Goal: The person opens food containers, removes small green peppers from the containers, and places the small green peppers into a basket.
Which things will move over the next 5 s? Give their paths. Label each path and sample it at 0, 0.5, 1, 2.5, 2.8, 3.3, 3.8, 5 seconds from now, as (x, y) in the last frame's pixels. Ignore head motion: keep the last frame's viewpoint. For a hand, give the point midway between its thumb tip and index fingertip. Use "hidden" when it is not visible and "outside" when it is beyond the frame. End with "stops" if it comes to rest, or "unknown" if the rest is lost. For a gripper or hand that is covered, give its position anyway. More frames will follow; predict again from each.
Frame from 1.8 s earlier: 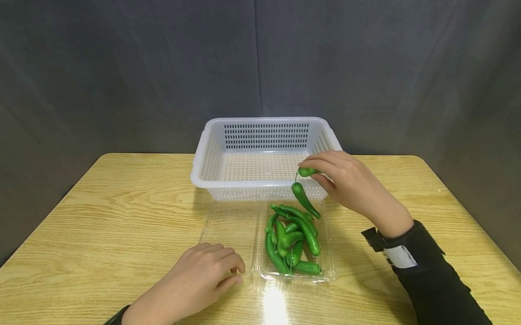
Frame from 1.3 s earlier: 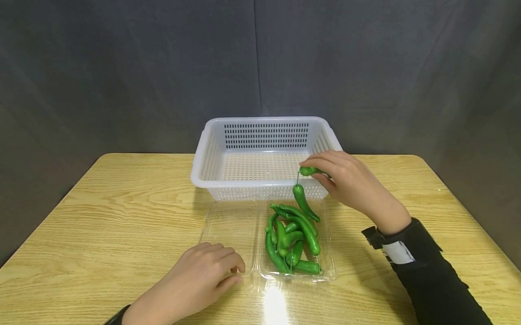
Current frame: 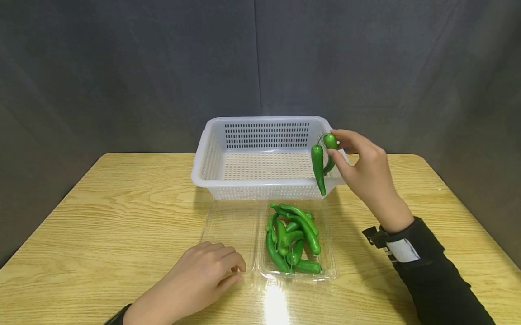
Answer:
pair of small green peppers: (324, 161) (328, 152) (334, 146) (322, 166) (322, 168) (298, 169) stops
right hand: (328, 144) (337, 135) (347, 134) (327, 161) (326, 162) (326, 155) (309, 171) (289, 230)

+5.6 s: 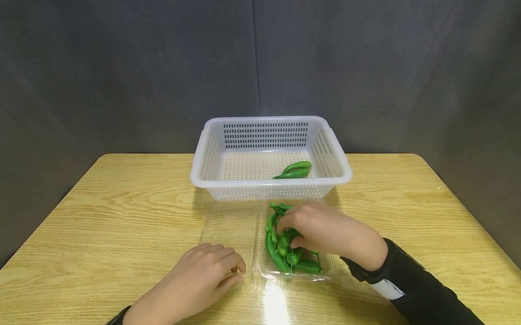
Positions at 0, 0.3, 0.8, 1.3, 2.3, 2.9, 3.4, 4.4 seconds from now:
pair of small green peppers: (283, 237) (282, 237) (282, 237) (279, 231) (282, 219) (290, 203) (300, 180) (314, 154)
right hand: (286, 237) (286, 240) (287, 241) (287, 237) (287, 216) (292, 197) (304, 174) (323, 155)

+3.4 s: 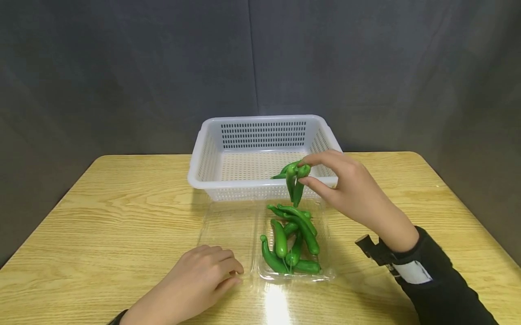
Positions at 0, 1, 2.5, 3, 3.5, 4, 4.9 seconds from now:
pair of small green peppers: (297, 181) (311, 153) (314, 167) (305, 174) stops
right hand: (301, 175) (321, 155) (316, 165) (316, 164) (314, 165) (304, 176) (295, 205)

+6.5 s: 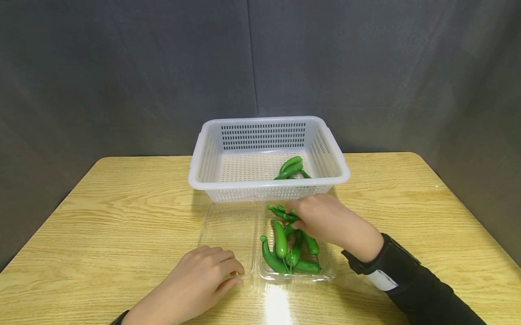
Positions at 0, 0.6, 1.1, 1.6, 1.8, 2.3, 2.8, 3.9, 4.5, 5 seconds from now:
long green pepper: (310, 241) (310, 242) (311, 245) (311, 245) (311, 245) (310, 243) (289, 210) (276, 199) (280, 194) (289, 184)
right hand: (292, 219) (293, 222) (293, 224) (293, 222) (293, 220) (290, 215) (287, 209) (272, 198) (280, 189) (291, 176)

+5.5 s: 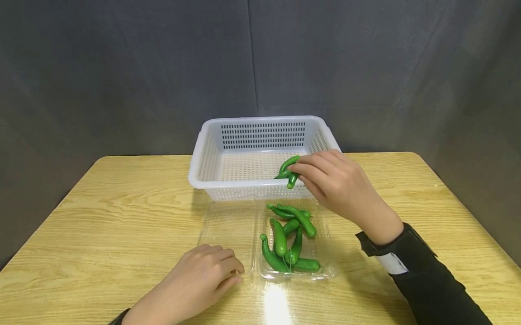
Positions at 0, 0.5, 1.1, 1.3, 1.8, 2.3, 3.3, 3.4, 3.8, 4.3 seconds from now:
long green pepper: (293, 178) (302, 169) (310, 166) (310, 165) (311, 166) (311, 166) (305, 175) stops
right hand: (295, 169) (303, 167) (307, 167) (308, 166) (310, 167) (310, 168) (313, 164) (313, 164) (310, 166) (300, 173)

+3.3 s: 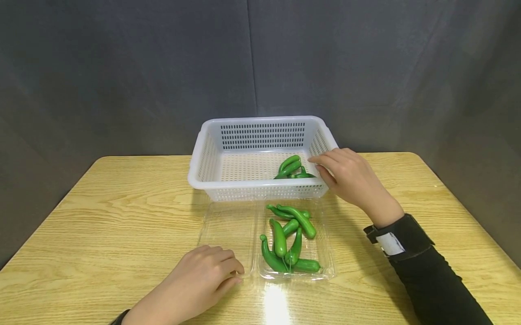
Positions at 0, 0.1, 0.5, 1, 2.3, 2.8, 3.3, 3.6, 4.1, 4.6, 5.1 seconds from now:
right hand: (313, 164) (312, 165) (309, 166) (300, 174) (287, 205) (290, 218) (297, 231) (295, 236) (293, 247) (296, 256) (296, 257)

